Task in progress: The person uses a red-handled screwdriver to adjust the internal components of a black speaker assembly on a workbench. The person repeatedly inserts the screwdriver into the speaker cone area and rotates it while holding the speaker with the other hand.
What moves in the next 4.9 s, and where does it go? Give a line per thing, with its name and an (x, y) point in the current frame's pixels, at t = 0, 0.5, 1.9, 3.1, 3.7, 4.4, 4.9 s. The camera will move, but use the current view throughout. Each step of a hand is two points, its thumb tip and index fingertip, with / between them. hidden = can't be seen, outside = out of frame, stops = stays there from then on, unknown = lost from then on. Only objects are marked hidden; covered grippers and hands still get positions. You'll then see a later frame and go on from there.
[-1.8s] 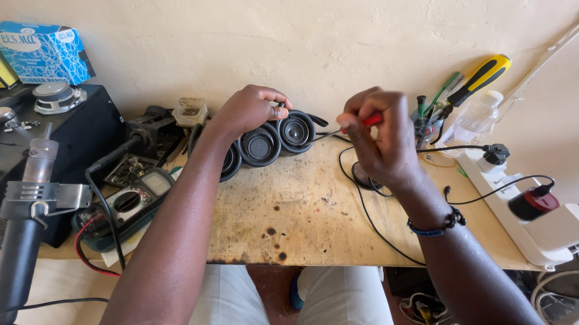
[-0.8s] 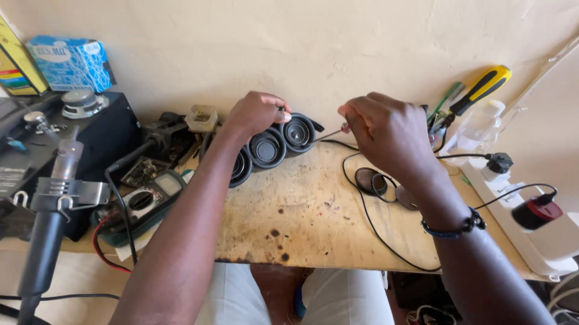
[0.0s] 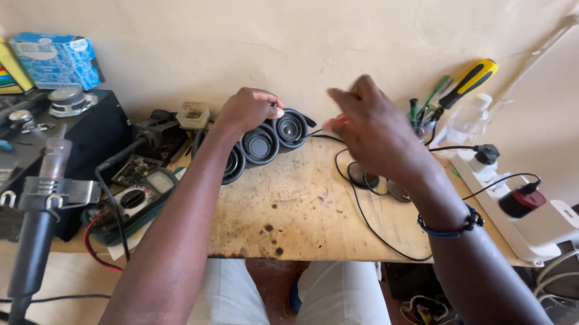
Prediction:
right hand: (326, 123)/(329, 95) (351, 110)/(335, 112) (335, 105)/(333, 113) (330, 112)/(333, 106) (343, 120)/(320, 111) (332, 102)/(329, 109) (327, 105)/(327, 102)

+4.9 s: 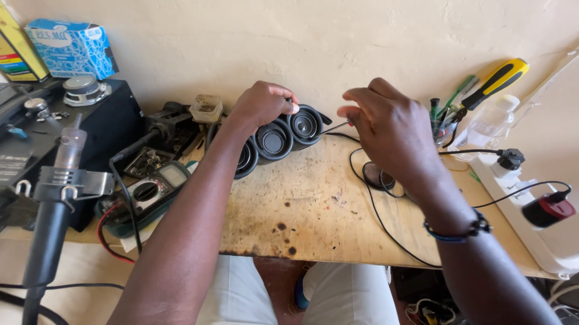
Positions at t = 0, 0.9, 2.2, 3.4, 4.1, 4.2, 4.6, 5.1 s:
red-handled screwdriver: (349, 122) (350, 122) (380, 134) (389, 121) (393, 89) (395, 96) (389, 102) (430, 100)
left hand: (293, 110)/(298, 108) (293, 109)/(298, 107) (297, 109)/(300, 106) (297, 109)/(300, 105) (305, 113)/(311, 108) (305, 114)/(311, 108) (304, 114)/(310, 108) (299, 113)/(309, 114)
right hand: (349, 104)/(348, 100) (349, 102)/(353, 107) (384, 117)/(385, 99) (400, 103)/(407, 87) (415, 71)/(427, 63) (414, 77)/(425, 66) (403, 83)/(412, 71) (433, 80)/(436, 63)

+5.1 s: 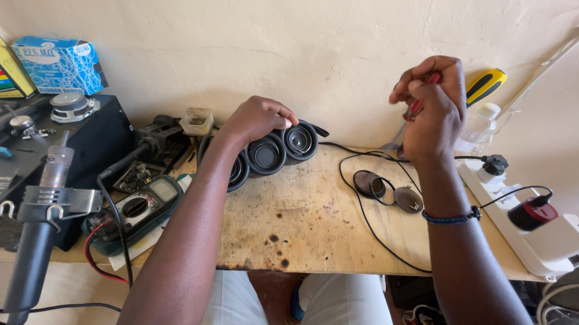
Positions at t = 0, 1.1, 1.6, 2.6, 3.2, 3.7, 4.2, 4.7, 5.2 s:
red-handled screwdriver: (413, 110) hidden hidden hidden hidden (360, 78) (352, 84) (345, 87) (331, 103)
left hand: (287, 124)/(297, 124) (291, 122)/(296, 114) (291, 123)/(284, 113) (289, 123)/(286, 113) (290, 123)/(285, 113) (285, 124)/(291, 119) stops
right hand: (414, 91)/(416, 75) (301, 126)/(303, 126) (295, 124)/(298, 125) (295, 125)/(299, 126) (296, 126)/(298, 125) (365, 76)/(385, 47) (356, 75)/(371, 45) (350, 79)/(361, 51) (335, 90)/(331, 81)

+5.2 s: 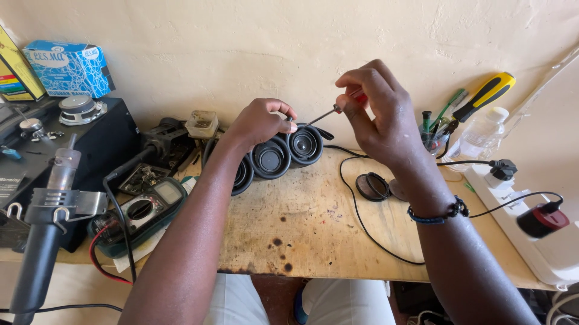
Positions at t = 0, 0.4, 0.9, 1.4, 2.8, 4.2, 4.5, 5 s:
right hand: (342, 94)/(338, 86) (344, 101)/(327, 87) (339, 89)/(327, 77) (326, 79)/(328, 74) (339, 95)/(325, 70) (339, 96)/(321, 83) (339, 95)/(316, 76) (332, 89)/(331, 86)

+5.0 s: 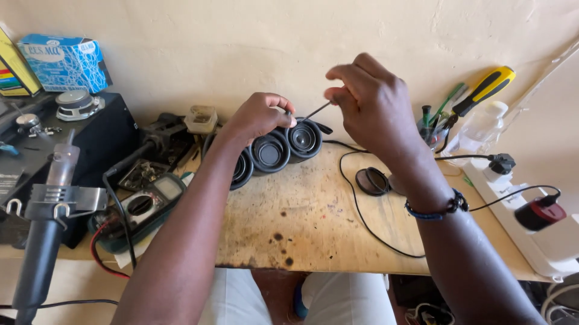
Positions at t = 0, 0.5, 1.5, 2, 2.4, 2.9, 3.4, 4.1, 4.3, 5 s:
red-handled screwdriver: (332, 100) (329, 108) (326, 108) (325, 106) (328, 108) (326, 107) (328, 105) (329, 111) (332, 106) (364, 100)
right hand: (332, 84)/(332, 82) (325, 82)/(323, 84) (315, 99)/(322, 72) (326, 103)/(317, 87) (316, 92)/(331, 74) (318, 97)/(323, 77) (321, 107)/(322, 72) (336, 95)/(336, 107) (317, 103)/(328, 74) (373, 88)/(402, 66)

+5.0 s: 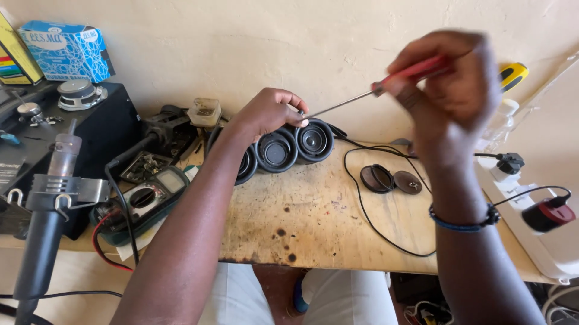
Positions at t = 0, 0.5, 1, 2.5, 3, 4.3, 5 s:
red-handled screwdriver: (375, 89) (399, 128) (386, 110) (355, 116) (317, 141) (334, 120) (318, 136)
black three-cone speaker assembly: (276, 152) (276, 149) (279, 152) (279, 156) (279, 156) (276, 157) (287, 158)
left hand: (305, 123)/(307, 115) (305, 118)/(309, 115) (309, 121)/(312, 111) (314, 123)/(314, 113) (299, 96)/(304, 107) (306, 112)/(296, 121) (312, 102)/(307, 119)
right hand: (386, 76)/(418, 53) (383, 93)/(382, 81) (368, 121)/(368, 118) (335, 116)/(332, 113) (301, 143)/(298, 137) (313, 116)/(311, 116) (302, 138)/(298, 134)

